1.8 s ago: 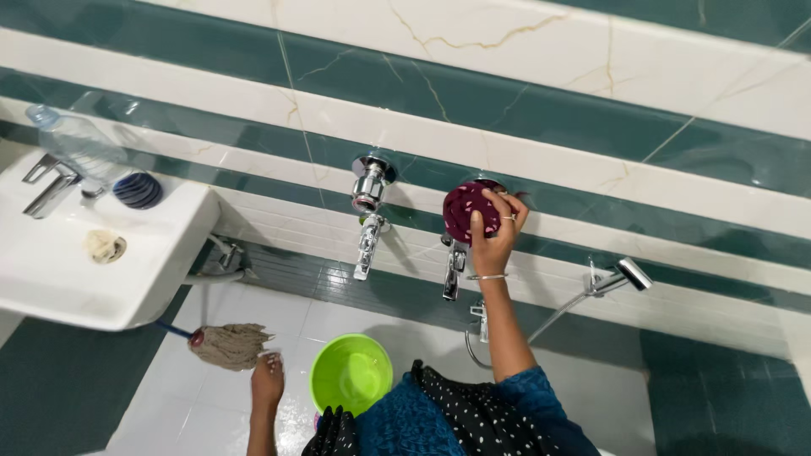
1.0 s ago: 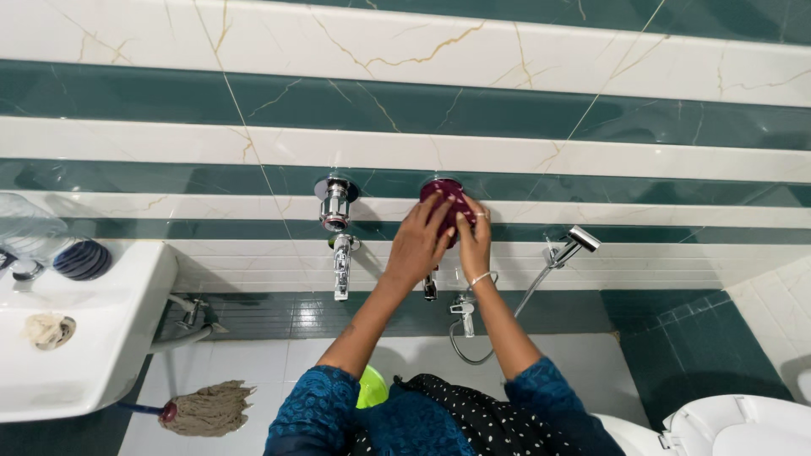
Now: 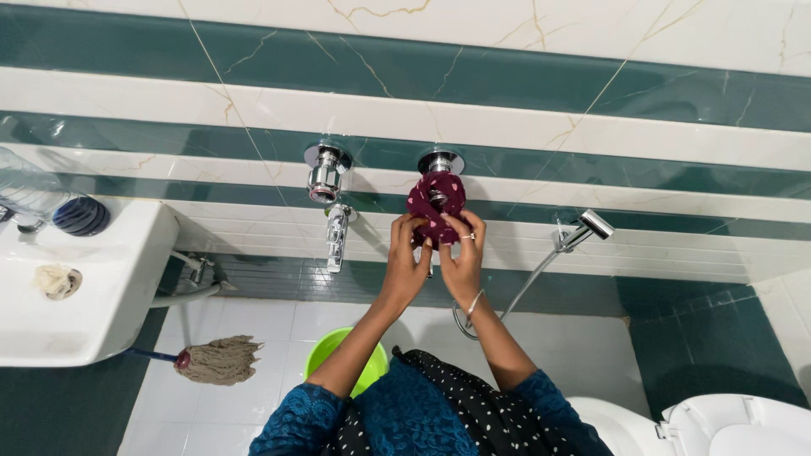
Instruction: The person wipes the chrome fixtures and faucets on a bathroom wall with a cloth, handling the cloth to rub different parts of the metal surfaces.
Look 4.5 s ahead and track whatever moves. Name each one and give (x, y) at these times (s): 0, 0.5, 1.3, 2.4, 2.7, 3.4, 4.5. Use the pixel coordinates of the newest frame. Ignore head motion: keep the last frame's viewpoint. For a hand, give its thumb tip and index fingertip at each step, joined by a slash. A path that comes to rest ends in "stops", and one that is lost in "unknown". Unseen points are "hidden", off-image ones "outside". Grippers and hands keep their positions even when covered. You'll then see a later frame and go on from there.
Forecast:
maroon patterned cloth: (436, 210) (432, 220) (424, 248) (440, 206) (425, 189) (423, 176) (320, 169)
left hand: (429, 237)/(424, 213) (426, 245)/(414, 220) (399, 247)/(404, 236) (378, 315)/(375, 306) (347, 358)/(344, 355) (353, 346)/(350, 342) (322, 212)/(282, 169)
right hand: (444, 236)/(444, 211) (448, 244)/(452, 214) (417, 287)/(412, 270) (426, 231)/(443, 201) (406, 208)/(408, 171) (415, 189)/(423, 166) (308, 205)/(302, 187)

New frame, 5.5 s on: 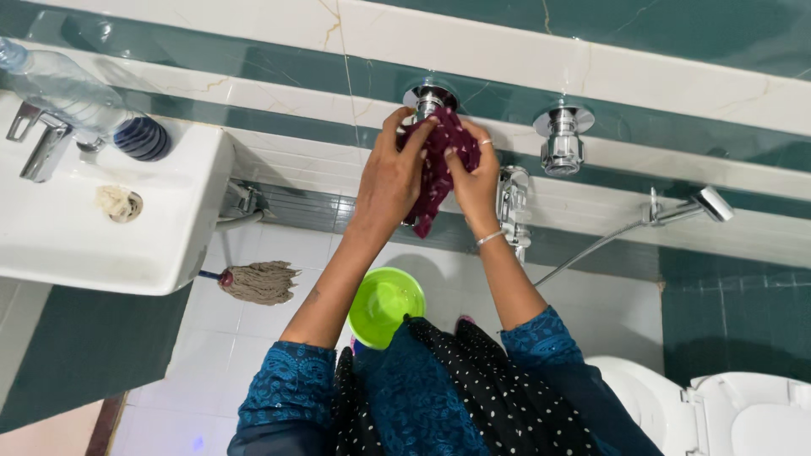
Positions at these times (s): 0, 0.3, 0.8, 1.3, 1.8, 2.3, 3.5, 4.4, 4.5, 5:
maroon patterned cloth: (438, 160) (424, 112) (426, 126) (539, 133) (612, 105) (583, 152) (601, 155) (544, 220) stops
left hand: (422, 158)/(431, 125) (408, 149)/(391, 115) (391, 148)/(388, 132) (503, 161)/(512, 132) (580, 151)/(587, 106) (554, 199)/(564, 151) (539, 182)/(544, 154) (530, 247)/(531, 223) (520, 243)/(521, 217) (520, 253)/(520, 222)
right hand: (440, 150)/(452, 121) (409, 157)/(410, 121) (418, 140)/(411, 117) (530, 159)/(548, 134) (593, 136)/(606, 112) (576, 171)/(592, 147) (597, 180)/(620, 162) (533, 234)/(540, 213) (524, 233)/(528, 220) (521, 238)/(526, 219)

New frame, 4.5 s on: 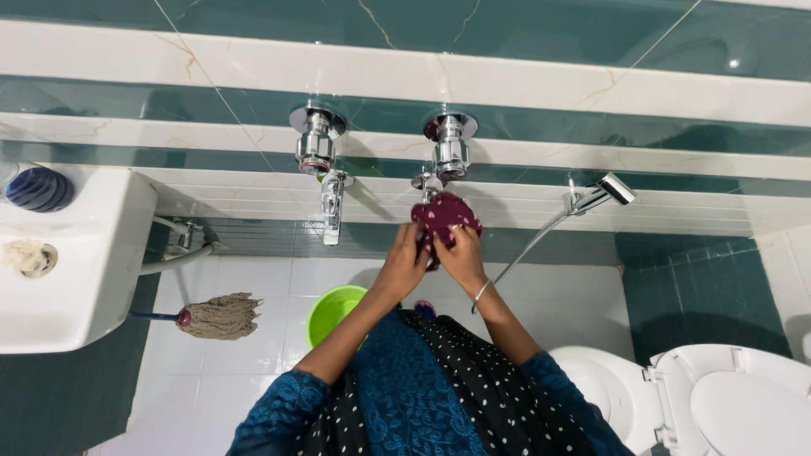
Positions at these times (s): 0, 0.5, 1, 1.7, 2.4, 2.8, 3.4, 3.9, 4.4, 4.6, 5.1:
maroon patterned cloth: (445, 219) (446, 223) (441, 234) (446, 209) (323, 186) (303, 182) (305, 177) (326, 185) (311, 185) (325, 192) (330, 191)
left hand: (427, 248)/(425, 221) (429, 258)/(423, 227) (421, 257)/(425, 237) (420, 237)/(420, 217) (307, 211)/(296, 194) (289, 203)/(272, 182) (289, 199)/(280, 188) (307, 210)/(299, 191) (301, 214)/(286, 194) (314, 220)/(299, 196) (310, 213)/(303, 205)
right hand: (434, 236)/(436, 223) (431, 242)/(435, 222) (425, 250)/(433, 231) (428, 228)/(433, 221) (312, 212)/(313, 190) (306, 203)/(309, 177) (303, 199)/(305, 174) (322, 203)/(326, 176) (315, 208)/(316, 183) (322, 217)/(317, 193) (326, 215)/(325, 189)

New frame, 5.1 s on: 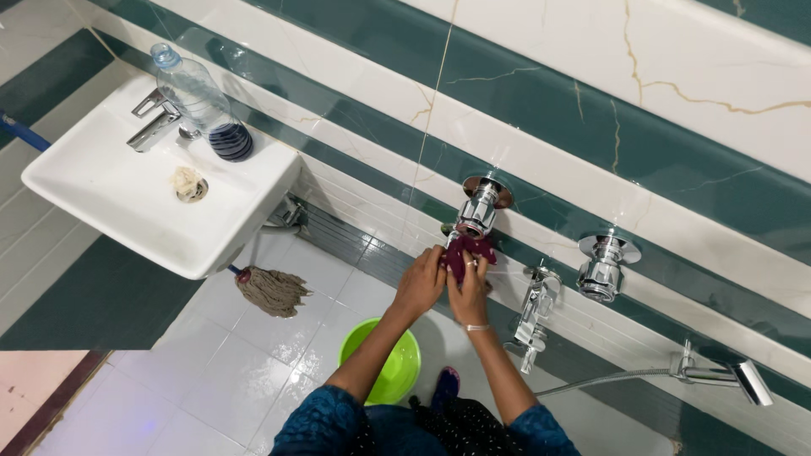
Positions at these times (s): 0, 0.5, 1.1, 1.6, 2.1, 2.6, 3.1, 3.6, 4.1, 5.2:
maroon patterned cloth: (468, 253) (464, 273) (435, 312) (501, 199) (482, 203) (485, 195) (510, 219) (506, 224) (500, 228) (490, 231)
left hand: (444, 264)/(441, 254) (442, 273)/(440, 260) (420, 304)/(420, 295) (487, 244)/(475, 200) (483, 222)/(468, 189) (479, 211)/(471, 180) (502, 236)/(497, 202) (503, 229)/(490, 204) (491, 234)/(486, 200) (459, 245)/(463, 220)
right hand: (448, 269)/(461, 248) (444, 281)/(470, 261) (426, 319)/(436, 291) (494, 218)/(512, 187) (477, 220)/(480, 203) (472, 221)/(486, 190) (508, 235)/(532, 213) (500, 231)/(512, 218) (476, 251)/(504, 220) (474, 253)/(504, 226)

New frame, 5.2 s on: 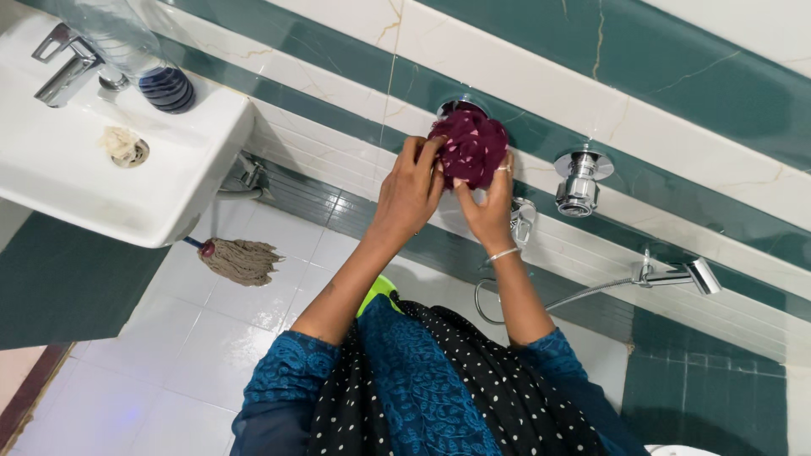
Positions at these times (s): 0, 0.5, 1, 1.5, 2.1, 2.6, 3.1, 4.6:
maroon patterned cloth: (469, 147) (464, 191) (432, 186) (435, 193) (433, 168) (445, 178) (433, 195) (462, 138)
left hand: (440, 167)/(440, 139) (442, 200)/(451, 179) (422, 203)/(416, 194) (417, 210)/(418, 185) (414, 173)/(417, 146) (425, 195)/(427, 170) (411, 212)/(411, 205) (448, 122)/(438, 118)
right hand: (456, 174)/(482, 140) (460, 202)/(466, 194) (424, 205)/(435, 183) (435, 206)/(447, 186) (432, 180)/(453, 164) (440, 196)/(464, 176) (426, 216)/(444, 193) (478, 148)/(477, 139)

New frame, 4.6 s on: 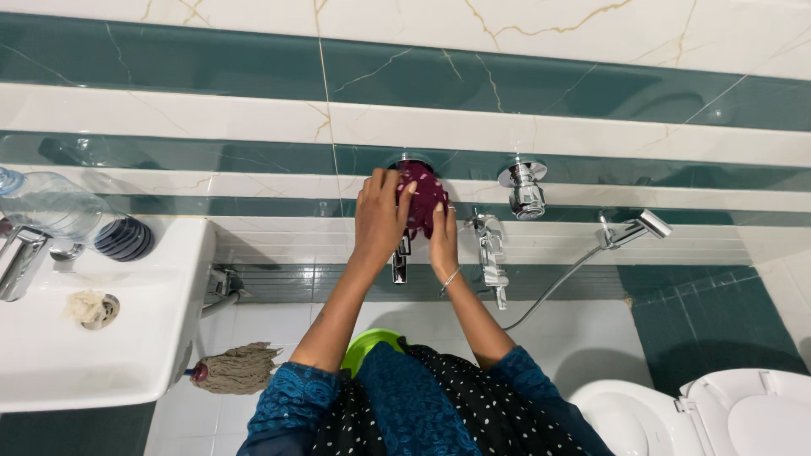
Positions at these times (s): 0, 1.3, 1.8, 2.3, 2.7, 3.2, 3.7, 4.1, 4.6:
maroon patterned cloth: (421, 195) (536, 178) (528, 193) (538, 181) (545, 184) (537, 192) (531, 228) (475, 273) (479, 311)
left hand: (405, 188)/(395, 187) (505, 176)/(507, 150) (510, 217)/(508, 196) (516, 200)/(514, 185) (525, 198)/(517, 187) (510, 208)/(505, 199) (503, 245)/(499, 236) (466, 307)/(472, 301) (456, 281)/(454, 275)
right hand: (438, 198)/(433, 188) (546, 184)/(559, 175) (536, 192)/(550, 181) (537, 194)/(556, 176) (543, 194)/(559, 181) (535, 199)/(546, 187) (534, 245)/(544, 234) (493, 274)/(493, 245) (495, 308)/(503, 291)

